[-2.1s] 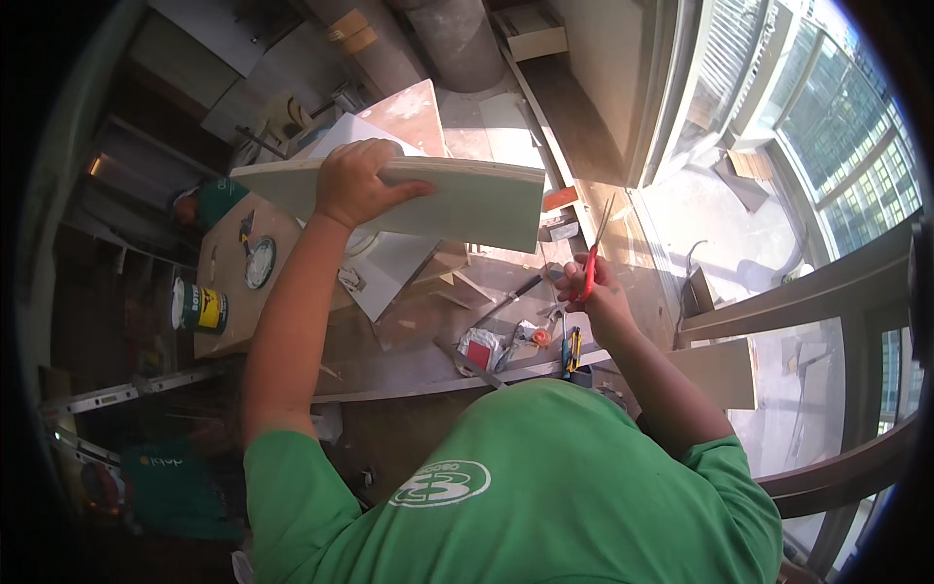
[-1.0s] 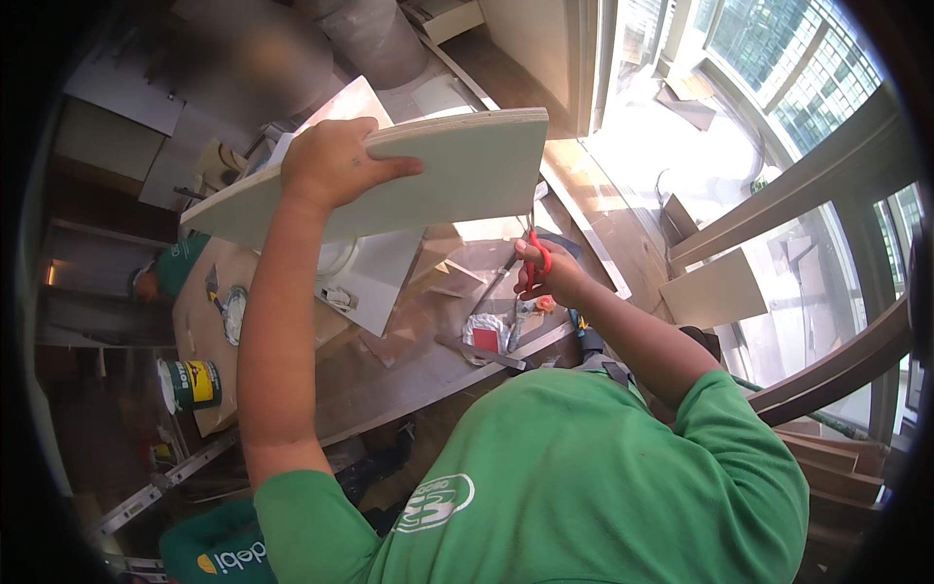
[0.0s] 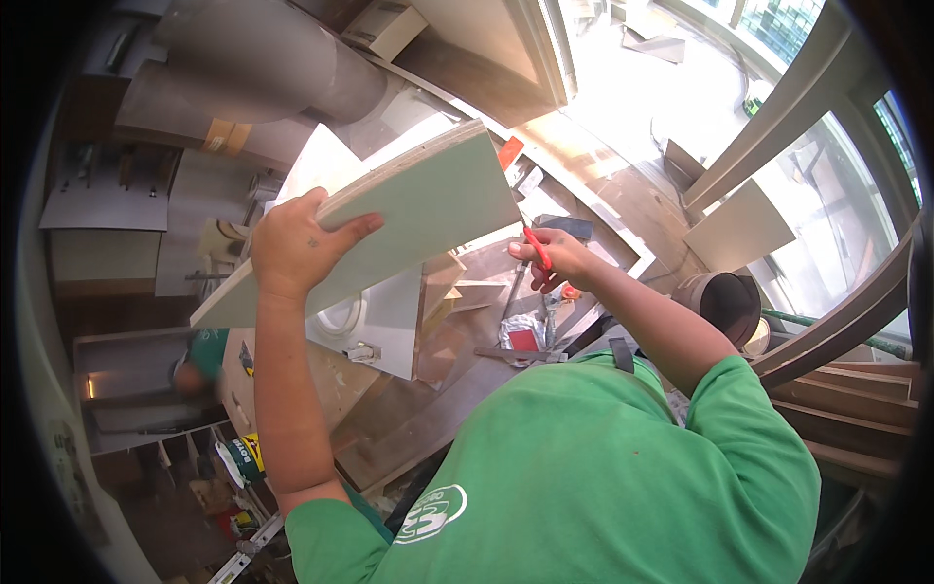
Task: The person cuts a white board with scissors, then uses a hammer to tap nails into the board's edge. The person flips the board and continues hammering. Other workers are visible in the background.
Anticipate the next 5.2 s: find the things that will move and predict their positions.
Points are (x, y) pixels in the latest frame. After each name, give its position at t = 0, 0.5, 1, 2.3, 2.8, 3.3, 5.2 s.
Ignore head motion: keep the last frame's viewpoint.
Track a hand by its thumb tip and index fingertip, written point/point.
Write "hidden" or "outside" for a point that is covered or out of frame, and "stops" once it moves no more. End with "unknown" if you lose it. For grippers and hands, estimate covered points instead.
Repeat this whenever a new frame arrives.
right hand: (509, 247)/(518, 253) (507, 245)/(515, 255) (509, 246)/(521, 257) (509, 253)/(519, 261) (508, 248)/(517, 259) (505, 246)/(516, 255) (530, 254)/(526, 228)

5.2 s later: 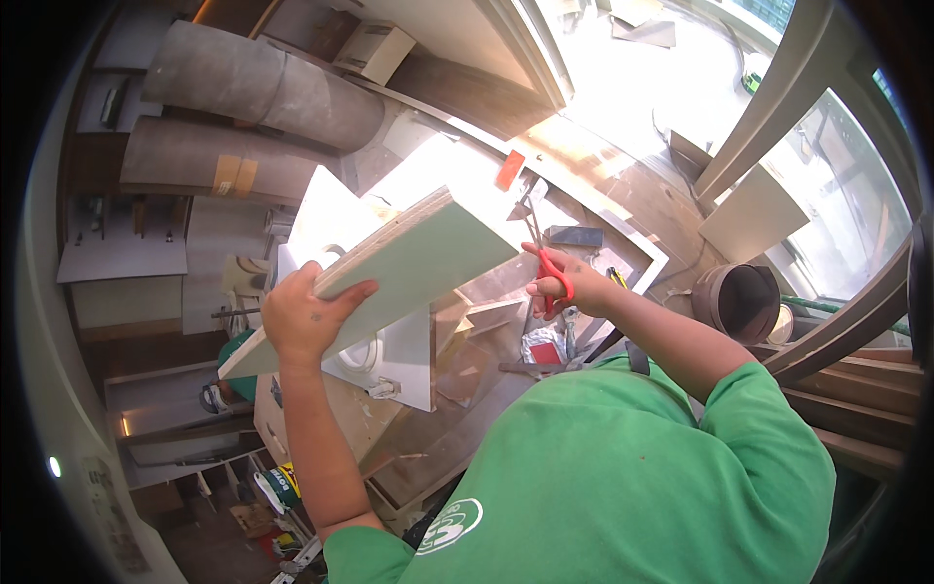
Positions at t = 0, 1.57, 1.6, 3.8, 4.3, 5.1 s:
white laminated board: (376, 289) (311, 326) (312, 328) (367, 525) (480, 510) (478, 502)
red-handled scissors: (544, 258) hidden hidden (401, 272) (388, 270) (327, 218)
white cabinet door with hinges: (385, 350) (385, 350) (385, 350) (385, 350) (385, 350) (343, 320)
left hand: (377, 285)/(325, 293) (382, 274)/(343, 259) (384, 274)/(345, 258) (391, 581)/outside (467, 531)/(475, 550) (465, 519)/(468, 531)
right hand: (531, 287)/(528, 255) (613, 286)/(609, 277) (609, 284)/(605, 275) (420, 257)/(411, 246) (404, 258)/(404, 244) (439, 199)/(451, 210)

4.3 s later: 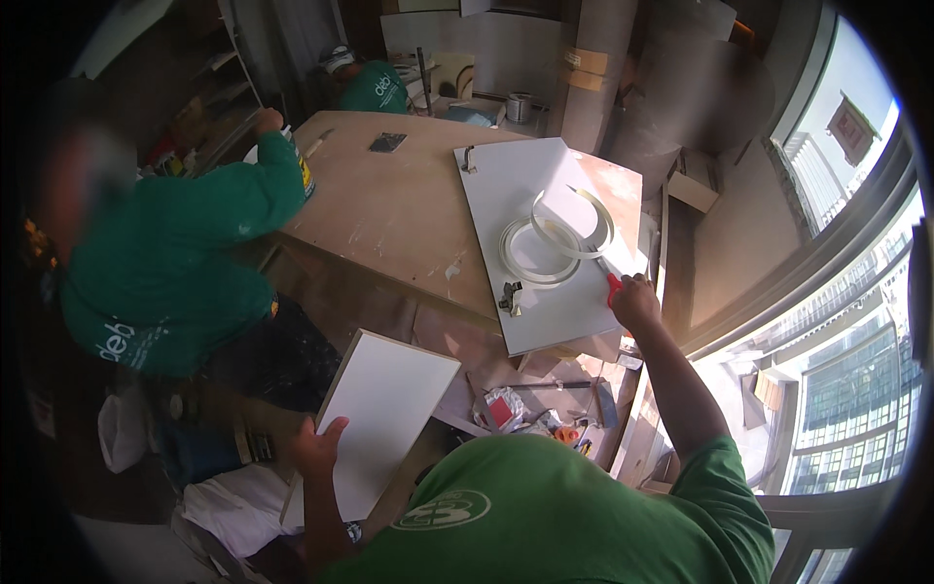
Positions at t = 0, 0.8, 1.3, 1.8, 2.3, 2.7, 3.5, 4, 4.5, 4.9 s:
white laminated board: (376, 423) (365, 411) (385, 434) (383, 423) (382, 318) (405, 237) (468, 239) (488, 255) (501, 257) (510, 269)
red-handled scissors: (610, 277) (648, 220) stops
white cabinet door with hinges: (540, 238) (549, 238) (570, 220) (604, 215) (559, 188) stops
left hand: (345, 420)/(316, 434) (340, 404)/(317, 409) (357, 437)/(328, 448) (359, 445)/(325, 464) (319, 374)/(301, 381) (286, 288)/(318, 285) (460, 395)/(478, 406) (430, 331)/(445, 330) (519, 215)/(498, 211) (517, 220)/(498, 217)
right hand: (622, 290)/(627, 285) (656, 303)/(652, 316) (683, 245)/(682, 256) (682, 235)/(683, 239) (649, 259)/(648, 251) (540, 344)/(529, 290) (559, 254)/(578, 241) (545, 264)/(560, 243) (531, 287)/(547, 225) (618, 330)/(635, 278)

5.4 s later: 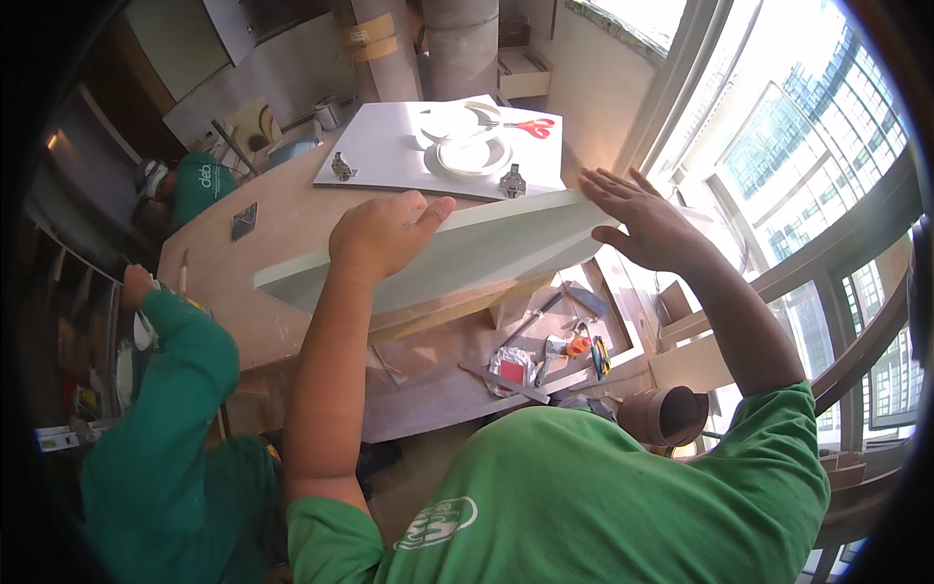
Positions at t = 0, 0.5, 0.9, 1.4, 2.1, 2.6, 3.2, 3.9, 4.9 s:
left hand: (445, 204)/(417, 214) (446, 204)/(414, 216) (449, 207)/(411, 230) (449, 212)/(413, 232) (450, 212)/(413, 234) (450, 213)/(414, 233) (450, 210)/(413, 231) (449, 212)/(412, 234) (451, 214)/(416, 218)
right hand: (597, 227)/(584, 177) (549, 235)/(526, 188) (597, 168)/(594, 170) (581, 187)/(585, 189) (630, 193)/(649, 197) (623, 189)/(632, 189) (619, 236)/(596, 191) (576, 224)/(552, 193) (572, 182)/(578, 184)

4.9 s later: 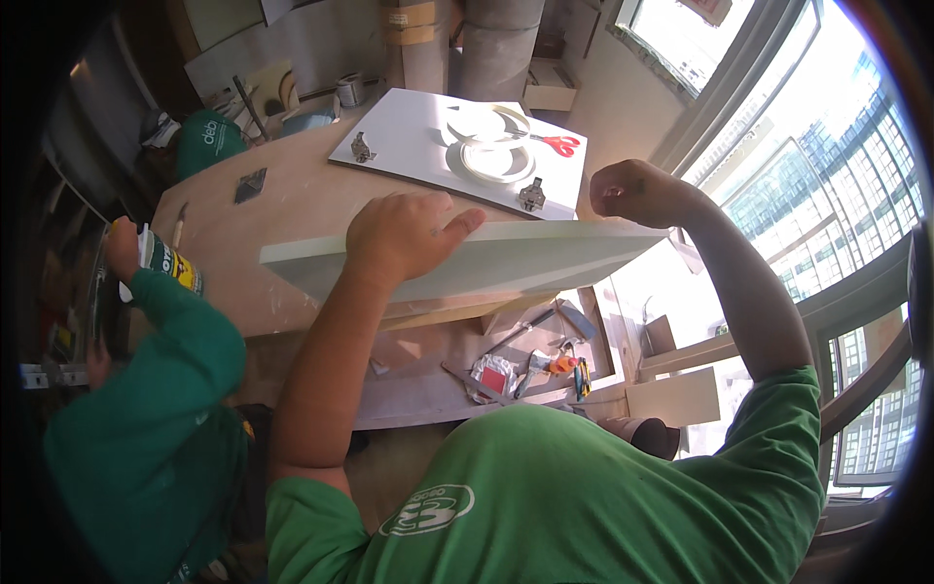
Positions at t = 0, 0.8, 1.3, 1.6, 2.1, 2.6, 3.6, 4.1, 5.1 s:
right hand: (600, 209)/(605, 212) (595, 224)/(596, 225) (576, 223)/(583, 226) (578, 216)/(590, 226) (566, 221)/(586, 228) (588, 227)/(584, 228) (603, 205)/(604, 207) (570, 206)/(573, 211) (583, 187)/(589, 197)

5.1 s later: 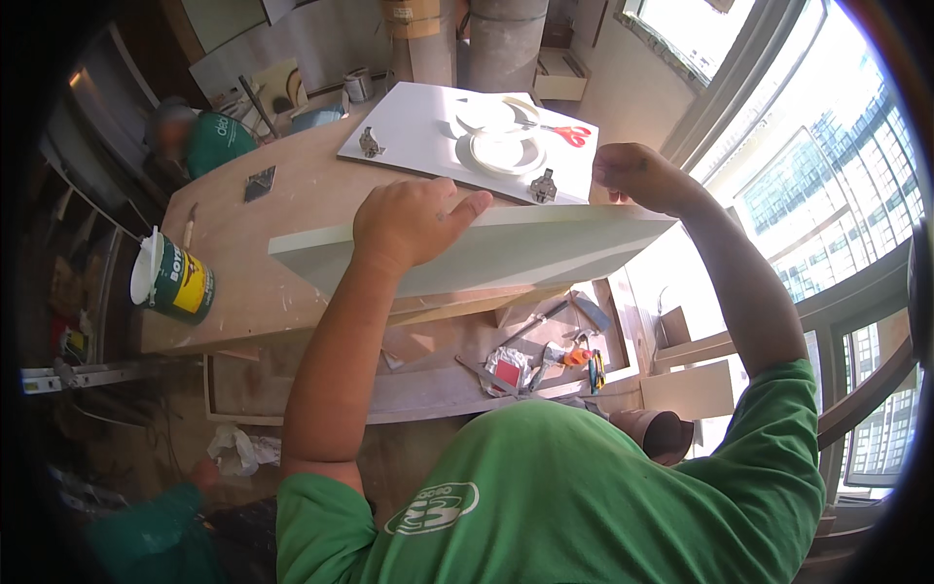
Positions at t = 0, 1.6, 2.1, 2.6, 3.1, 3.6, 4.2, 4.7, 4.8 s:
right hand: (594, 178)/(601, 188) (603, 189)/(619, 206) (569, 237)/(561, 202) (611, 198)/(608, 199) (604, 217)/(606, 215) (588, 219)/(604, 217) (599, 217)/(597, 212) (606, 216)/(604, 216) (612, 213)/(610, 213)

